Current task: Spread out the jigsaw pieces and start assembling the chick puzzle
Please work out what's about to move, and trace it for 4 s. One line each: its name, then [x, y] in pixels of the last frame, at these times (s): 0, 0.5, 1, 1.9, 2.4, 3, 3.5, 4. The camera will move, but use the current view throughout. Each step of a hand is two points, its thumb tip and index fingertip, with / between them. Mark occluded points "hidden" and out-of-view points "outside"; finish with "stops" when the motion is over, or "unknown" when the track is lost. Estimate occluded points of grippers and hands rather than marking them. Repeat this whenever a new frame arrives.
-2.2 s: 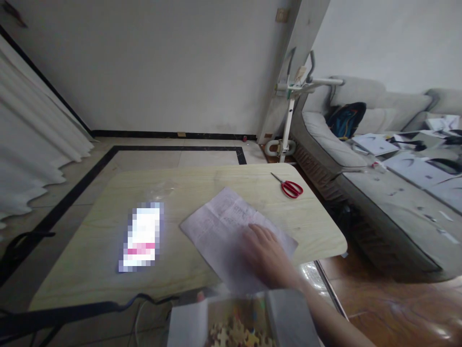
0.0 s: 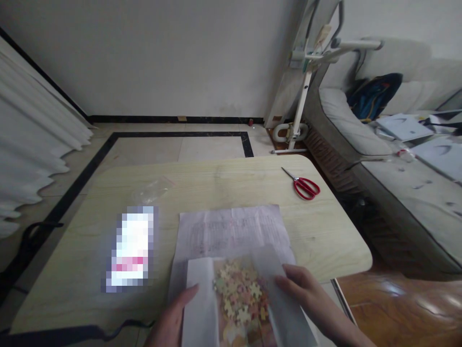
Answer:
chick picture sheet with white wrapping: [244, 313] [242, 306] [242, 301] [242, 304] [244, 322] [245, 333] [241, 289] [227, 190]
pile of jigsaw pieces: [240, 291] [239, 283] [238, 274] [236, 265] [233, 268] [235, 277] stops
right hand: [274, 276]/[276, 294] [273, 272]/[272, 288] [274, 272]/[274, 285] [280, 277]/[275, 281] [288, 294]/[280, 298] [291, 308]/[280, 315] [287, 277]/[286, 287] [259, 183]/[263, 192]

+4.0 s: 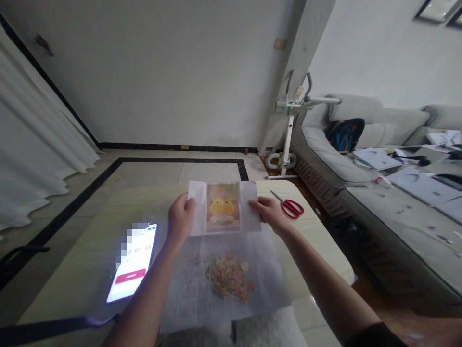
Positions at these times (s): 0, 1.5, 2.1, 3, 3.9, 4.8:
pile of jigsaw pieces: [230, 277] [230, 277] [230, 277] [231, 275] [225, 269] [222, 263]
left hand: [192, 200]/[195, 199] [202, 254]/[208, 244] [203, 274]/[207, 260] [232, 308]/[234, 266] [220, 258]/[223, 245] [223, 230]/[227, 230]
right hand: [249, 201]/[253, 209] [250, 273]/[243, 263] [251, 274]/[250, 281] [249, 271]/[247, 275] [248, 272]/[247, 277] [248, 262]/[246, 266]

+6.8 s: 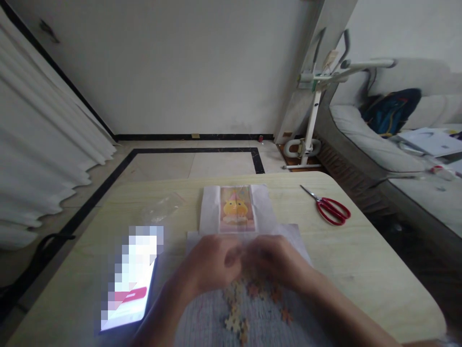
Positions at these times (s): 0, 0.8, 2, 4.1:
left hand: [234, 259]/[233, 266] [240, 239]/[250, 229] [233, 221]/[235, 220] unknown
right hand: [250, 256]/[249, 260] [254, 237]/[255, 241] [258, 245]/[247, 240] [271, 230]/[269, 227]

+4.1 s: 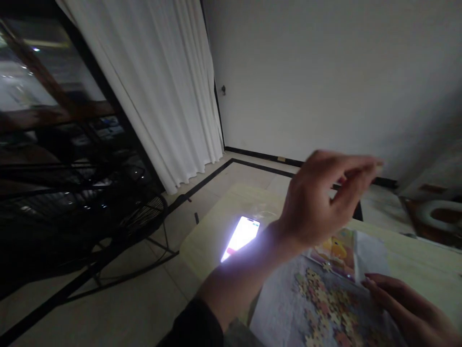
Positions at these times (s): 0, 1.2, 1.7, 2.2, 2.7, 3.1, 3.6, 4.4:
left hand: [369, 176]/[373, 170] [330, 268]/[332, 267] [326, 263]/[323, 265] [332, 271]/[331, 271] [328, 265]/[327, 264] [328, 264]/[325, 261] [327, 266]/[327, 268] [331, 274]/[331, 274]
right hand: [367, 283]/[362, 280] [343, 277]/[339, 274] [342, 279]/[340, 276] [341, 278]/[338, 276] [343, 278]/[337, 272] [343, 277]/[335, 270] [350, 275]/[340, 269] [334, 276]/[330, 271]

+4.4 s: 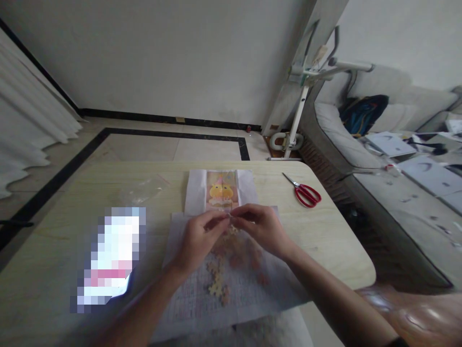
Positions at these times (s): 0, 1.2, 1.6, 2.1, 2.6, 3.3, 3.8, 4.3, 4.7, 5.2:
small pink joined jigsaw pieces: [230, 216] [212, 214] [221, 214] [230, 217] [225, 215] [223, 211] [221, 211] [223, 212] [227, 213] [228, 215]
left hand: [229, 218]/[231, 217] [209, 202]/[206, 206] [226, 213]/[226, 214] [231, 217]/[236, 212] [225, 214]/[226, 212] [225, 212]/[224, 211] [224, 212]/[221, 210] [224, 212]/[222, 210] [231, 216]/[231, 212] [231, 217]/[236, 212]
right hand: [232, 219]/[229, 215] [253, 243]/[251, 250] [254, 216]/[251, 226] [239, 228]/[232, 223] [257, 230]/[253, 222] [256, 225]/[256, 234] [264, 230]/[260, 227] [265, 238]/[263, 243] [236, 221]/[229, 222] [235, 230]/[225, 225]

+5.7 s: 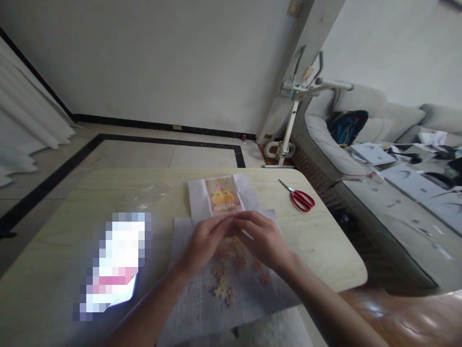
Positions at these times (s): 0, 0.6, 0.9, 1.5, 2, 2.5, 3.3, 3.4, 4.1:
small pink joined jigsaw pieces: [233, 216] [265, 216] [315, 212] [326, 224] [322, 224] [317, 224] stops
left hand: [234, 219]/[241, 214] [225, 212]/[233, 220] [225, 219]/[228, 225] [224, 218]/[225, 224] [218, 214]/[222, 216] [212, 220]/[223, 214] [213, 221]/[221, 214] [215, 221]/[223, 214] [217, 222]/[225, 216]
right hand: [237, 232]/[230, 225] [269, 223]/[265, 218] [316, 216]/[311, 212] [321, 224]/[315, 222] [296, 233]/[291, 224] [242, 233]/[241, 239] [248, 226]/[240, 221] [240, 224]/[233, 217] [234, 218]/[232, 221]

